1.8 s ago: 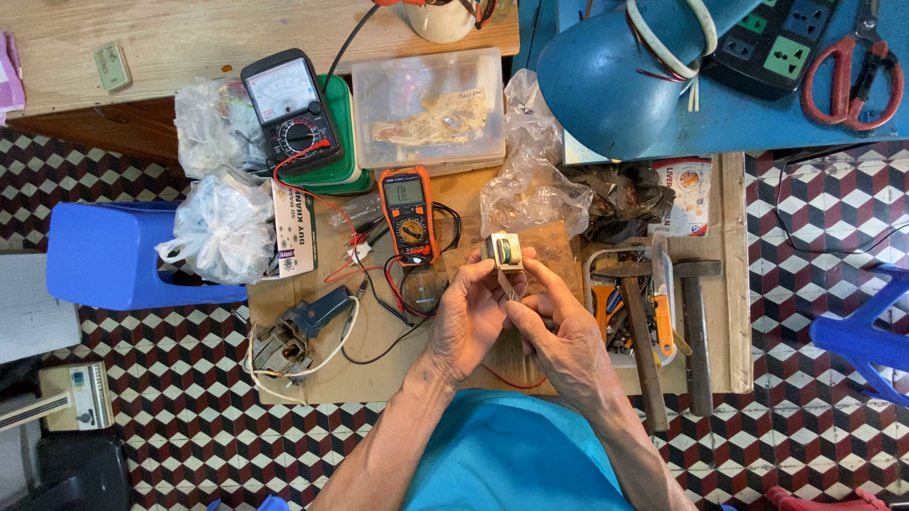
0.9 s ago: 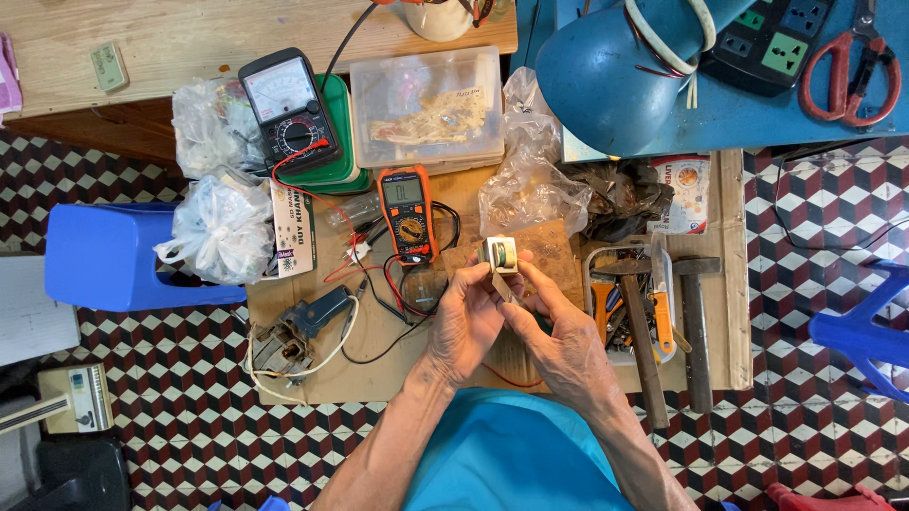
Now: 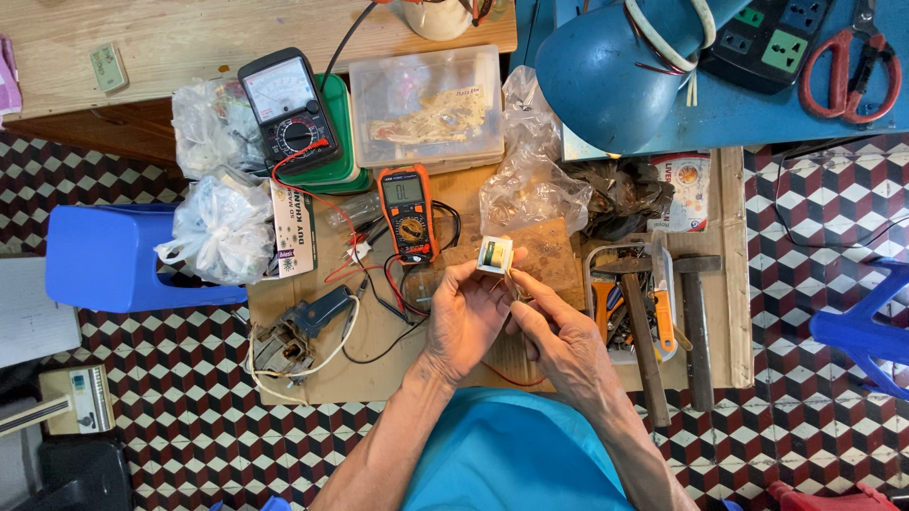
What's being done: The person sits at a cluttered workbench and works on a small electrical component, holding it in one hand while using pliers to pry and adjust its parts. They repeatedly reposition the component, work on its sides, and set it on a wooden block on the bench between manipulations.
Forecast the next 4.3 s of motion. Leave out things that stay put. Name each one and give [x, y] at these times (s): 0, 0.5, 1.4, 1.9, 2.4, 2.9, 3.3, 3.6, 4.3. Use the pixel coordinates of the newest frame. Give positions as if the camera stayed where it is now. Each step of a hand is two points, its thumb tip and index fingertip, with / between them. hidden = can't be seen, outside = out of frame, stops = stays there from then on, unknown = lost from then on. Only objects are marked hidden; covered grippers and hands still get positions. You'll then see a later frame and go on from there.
small transformer coil with yellow tape: [494, 255] [512, 266] [522, 237] [513, 247] [511, 251] [508, 249] [504, 249] [509, 256] [509, 260]
green-handled cutting tool: [527, 315] [562, 326] [582, 304] [562, 322] [559, 330] [547, 334] [546, 336] [554, 337] [566, 340]
left hand: [468, 261]/[503, 246] [484, 263]/[520, 246] [499, 233]/[528, 238] [491, 231]/[516, 249] [492, 237]/[513, 250] [487, 246]/[500, 244] [504, 266]/[502, 241] [518, 276]/[502, 247] [518, 279]/[502, 248]
right hand: [519, 311]/[512, 272] [543, 262]/[528, 252] [560, 238]/[547, 229] [550, 282]/[536, 253] [545, 288]/[531, 260] [539, 287]/[529, 256] [538, 285]/[531, 254] [547, 288]/[535, 256] [554, 290]/[534, 261]

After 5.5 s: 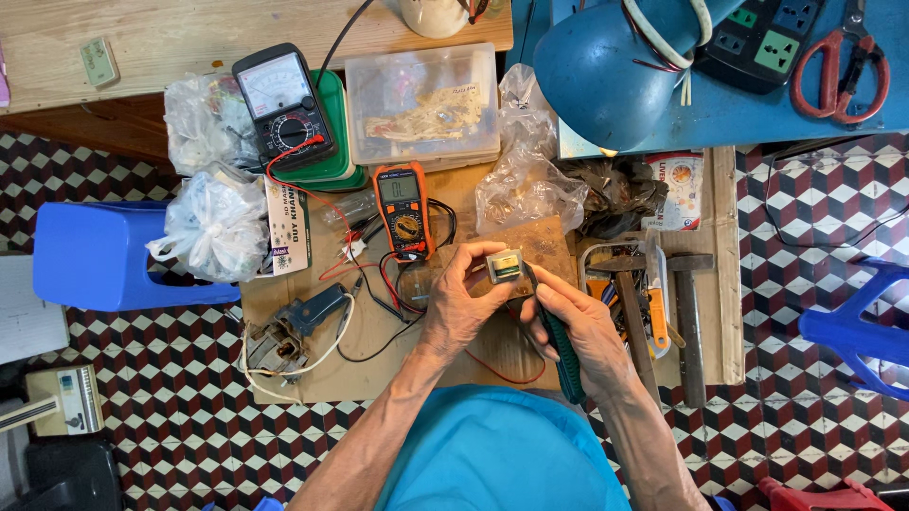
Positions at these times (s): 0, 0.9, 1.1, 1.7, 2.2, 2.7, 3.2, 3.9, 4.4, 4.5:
left hand: [513, 285]/[501, 250] [518, 287]/[506, 250] [520, 287]/[508, 250] [514, 285]/[506, 249] [517, 283]/[510, 251] [523, 290]/[522, 255] [525, 293]/[517, 259] stops
right hand: [547, 291]/[526, 266] [530, 303]/[526, 264] [532, 305]/[525, 269] [532, 306]/[524, 273] [543, 302]/[532, 275] [555, 298]/[534, 274] [544, 307]/[535, 273] stops

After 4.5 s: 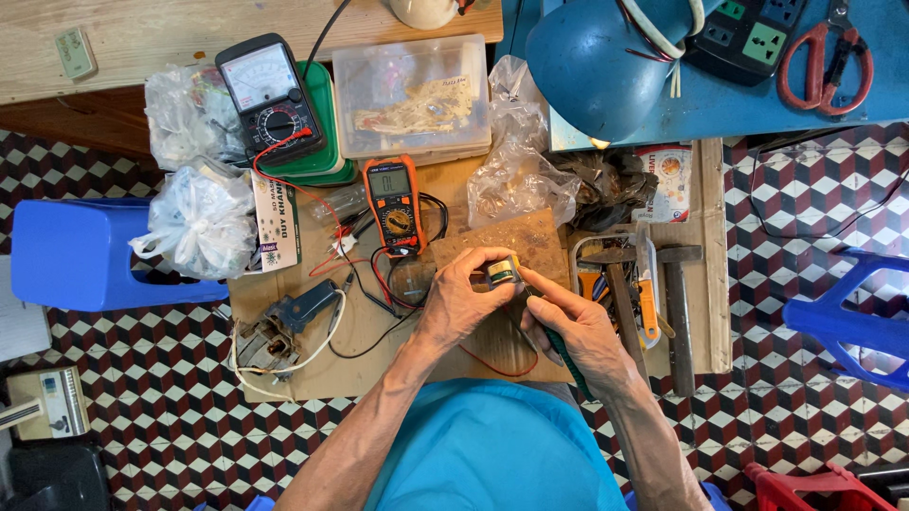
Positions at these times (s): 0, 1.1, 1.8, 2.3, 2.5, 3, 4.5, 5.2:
small transformer coil with yellow tape: [503, 271] [488, 264] [487, 266] [490, 268] [490, 272] [494, 273] [495, 287] [490, 286]
green-handled cutting tool: [554, 339] [526, 325] [515, 309] [516, 310] [516, 316] [525, 325] [547, 346] [521, 323]
left hand: [514, 289]/[509, 256] [494, 284]/[485, 252] [496, 284]/[485, 253] [503, 289]/[488, 256] [497, 293]/[490, 259] [501, 293]/[491, 260] [502, 306]/[496, 272] [494, 305]/[491, 268]
right hand: [538, 304]/[526, 272] [519, 311]/[515, 263] [507, 314]/[508, 266] [511, 317]/[511, 270] [512, 319]/[510, 274] [521, 314]/[511, 275] [533, 312]/[518, 288] [513, 319]/[509, 269]

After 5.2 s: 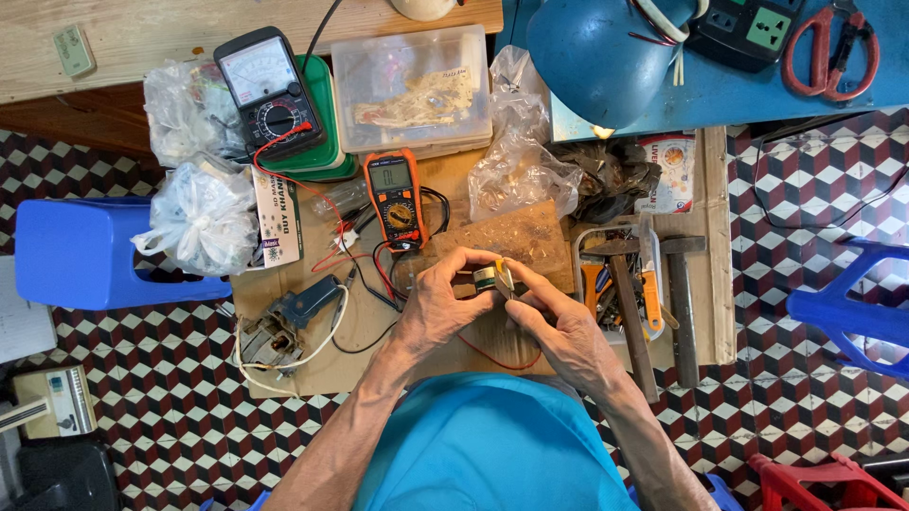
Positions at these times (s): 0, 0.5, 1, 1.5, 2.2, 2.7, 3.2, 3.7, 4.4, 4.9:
small transformer coil with yellow tape: [493, 278] [491, 280] [502, 276] [496, 281] [500, 270] [498, 258] [496, 260] [494, 260] [501, 256] [513, 255]
green-handled cutting tool: [524, 315] [530, 323] [553, 338] [541, 336] [564, 326] [543, 328] [521, 295] [521, 305] [538, 322] [556, 320]
left hand: [497, 297]/[493, 260] [499, 299]/[494, 265] [508, 294]/[503, 259] [502, 297]/[498, 262] [513, 288]/[492, 259] [508, 275]/[489, 243] [507, 281]/[493, 247] [515, 279]/[494, 246] [522, 276]/[494, 227] [508, 256]/[508, 233]
right hand: [516, 311]/[512, 261] [519, 303]/[510, 274] [540, 287]/[519, 263] [523, 301]/[516, 265] [558, 277]/[550, 251] [532, 285]/[525, 255] [512, 292]/[512, 250] [512, 289]/[510, 253] [530, 278]/[519, 251] [544, 275]/[528, 249]

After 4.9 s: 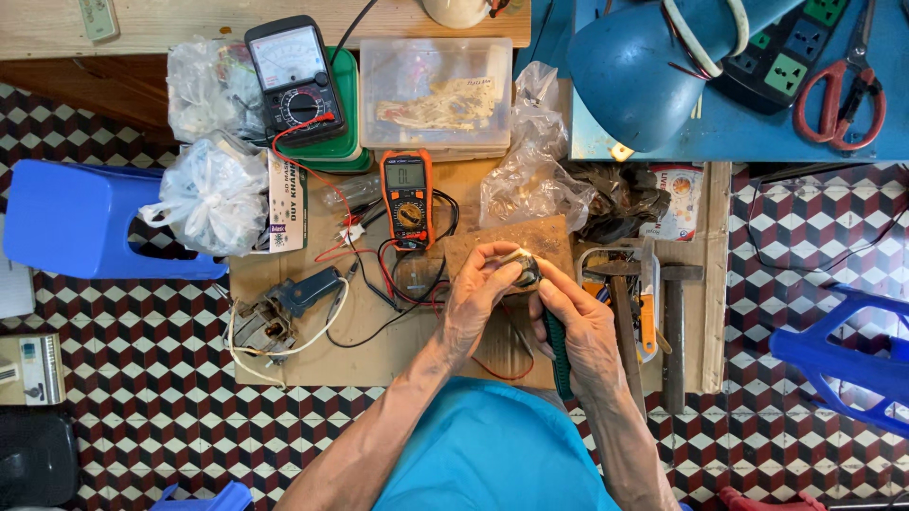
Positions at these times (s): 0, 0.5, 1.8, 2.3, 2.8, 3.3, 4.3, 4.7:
small transformer coil with yellow tape: [518, 267] [512, 260] [507, 268] [521, 267] [531, 269] [492, 265] [494, 255] [504, 251]
green-handled cutting tool: [555, 335] [545, 335] [536, 339] [554, 340] [544, 346] [561, 328] hidden hidden
left hand: [514, 267]/[515, 245] [505, 261]/[504, 235] [503, 266]/[515, 244] [512, 266]/[523, 246] [506, 267]/[521, 247] [470, 266]/[486, 263] [477, 249]/[486, 240] [497, 253]/[506, 235]
right hand: [548, 289]/[534, 262] [536, 294]/[533, 254] [530, 298]/[526, 266] [548, 295]/[539, 267] [555, 290]/[543, 263] [567, 276]/[553, 256] unknown

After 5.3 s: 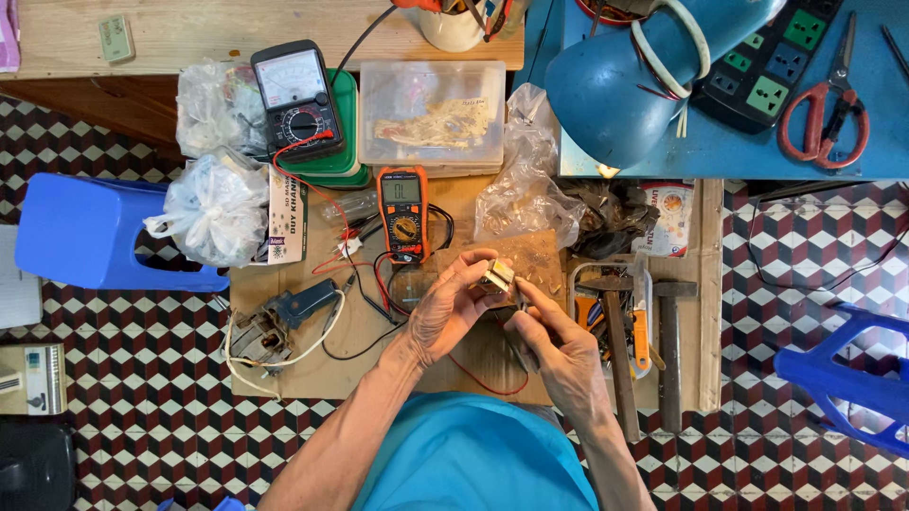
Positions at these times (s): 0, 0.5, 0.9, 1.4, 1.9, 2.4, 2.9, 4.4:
small transformer coil with yellow tape: [497, 278] [496, 276] [495, 274] [495, 277] [495, 273] [497, 274] [503, 283] [502, 310]
left hand: [476, 265]/[490, 254] [483, 271]/[499, 255] [483, 271]/[502, 255] [491, 276]/[502, 257] [498, 277]/[501, 252] [501, 283]/[499, 254] [503, 307]/[510, 268] [495, 331]/[503, 295]
right hand: [524, 321]/[524, 284] [505, 314]/[509, 270] [506, 313]/[509, 275] [510, 309]/[511, 274] [519, 303]/[514, 272] [524, 297]/[518, 271] [516, 315]/[515, 281] [516, 343]/[516, 296]

